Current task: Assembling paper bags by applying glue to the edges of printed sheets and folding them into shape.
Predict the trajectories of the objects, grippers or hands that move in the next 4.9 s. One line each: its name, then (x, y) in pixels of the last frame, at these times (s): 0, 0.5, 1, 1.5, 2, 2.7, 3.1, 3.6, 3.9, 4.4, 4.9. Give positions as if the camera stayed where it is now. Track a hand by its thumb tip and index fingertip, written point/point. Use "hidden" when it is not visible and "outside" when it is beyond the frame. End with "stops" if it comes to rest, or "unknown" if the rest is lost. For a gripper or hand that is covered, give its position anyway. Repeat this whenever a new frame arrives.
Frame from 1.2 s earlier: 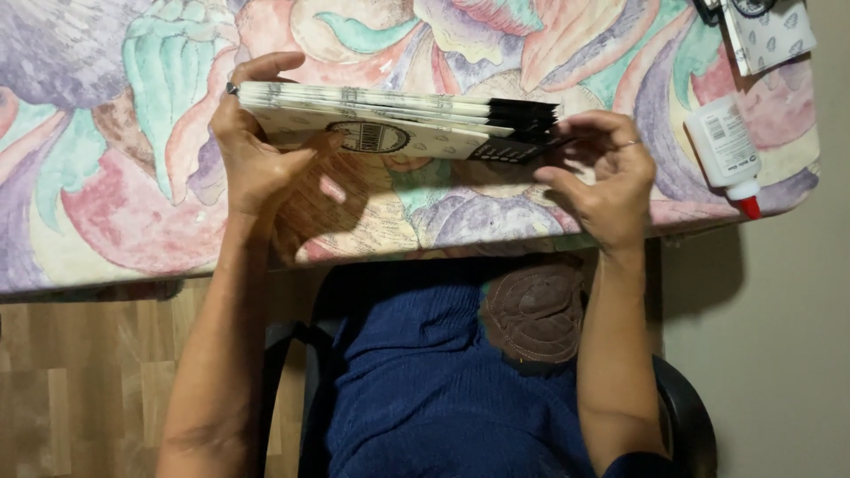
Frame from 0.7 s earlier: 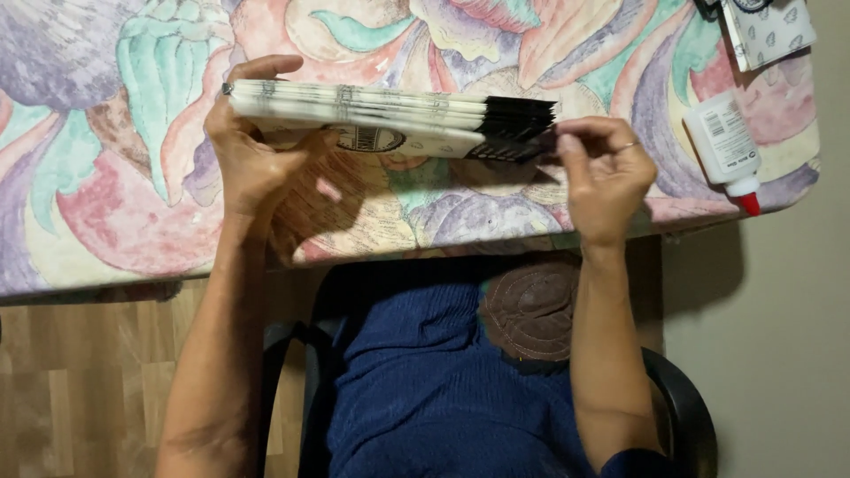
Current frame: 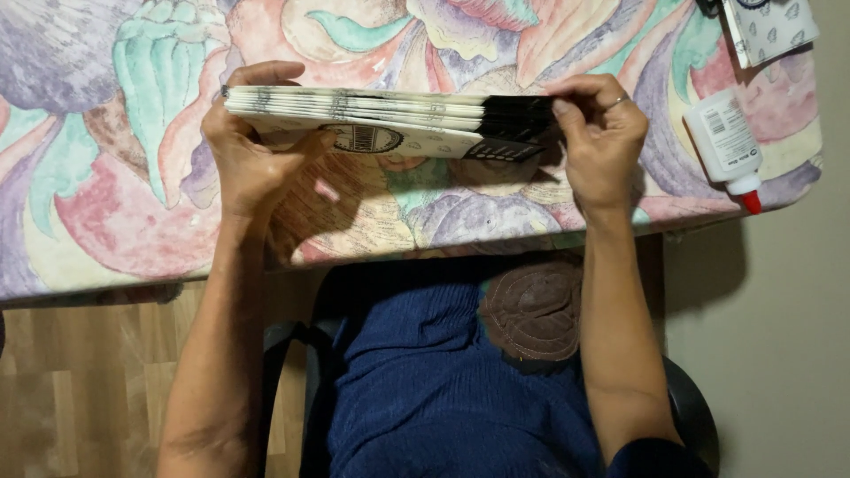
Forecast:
stack of printed shawarma paper bags: (389, 122) (386, 122) (389, 123) (390, 121) (370, 133) (375, 142) (375, 142) (375, 147) (377, 150) (385, 155) (383, 148)
round brown cloth rag: (531, 312) (531, 312) (531, 312) (531, 312) (531, 312) (548, 303) (548, 305) (518, 309) (559, 286) (551, 133) (559, 138)
left hand: (331, 128)/(295, 74) (330, 121)/(299, 81) (327, 136)/(297, 79) (335, 127)/(304, 80) (328, 154)/(285, 116) (526, 318)/(526, 274) (515, 294)/(520, 288) (456, 127)/(464, 104) (478, 149)/(474, 87) (475, 149)/(476, 94) (475, 146)/(486, 97)
right hand: (556, 99)/(555, 90) (518, 156)/(540, 92) (506, 148)/(580, 60) (526, 159)/(556, 84) (582, 200)/(601, 170) (541, 309)/(565, 313) (565, 306)/(561, 302) (514, 325)/(529, 266) (574, 307)/(560, 278) (498, 135)/(506, 106) (504, 140)/(503, 129)

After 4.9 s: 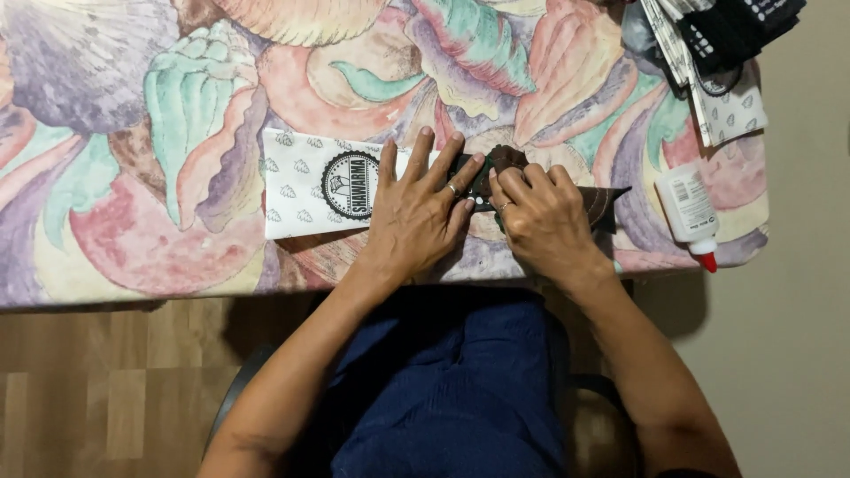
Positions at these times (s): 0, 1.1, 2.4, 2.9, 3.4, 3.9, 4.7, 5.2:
stack of printed shawarma paper bags: (382, 183) (381, 182) (389, 182) (381, 203) (384, 183) (478, 368) (520, 319) (512, 277)
round brown cloth rag: (545, 199) (546, 182) (601, 184) stops
left hand: (470, 200)/(483, 157) (470, 200)/(484, 157) (435, 202)/(459, 165) (308, 223)/(269, 137) (323, 186)/(298, 139) (567, 459)/(528, 379) (536, 358)/(511, 359) (529, 327)/(510, 284)
right hand: (496, 195)/(495, 183) (502, 172)/(503, 156) (485, 202)/(496, 178) (506, 214)/(524, 158) (509, 199)/(518, 180) (579, 376)/(612, 341) (535, 377)/(545, 343) (544, 307)/(536, 272)

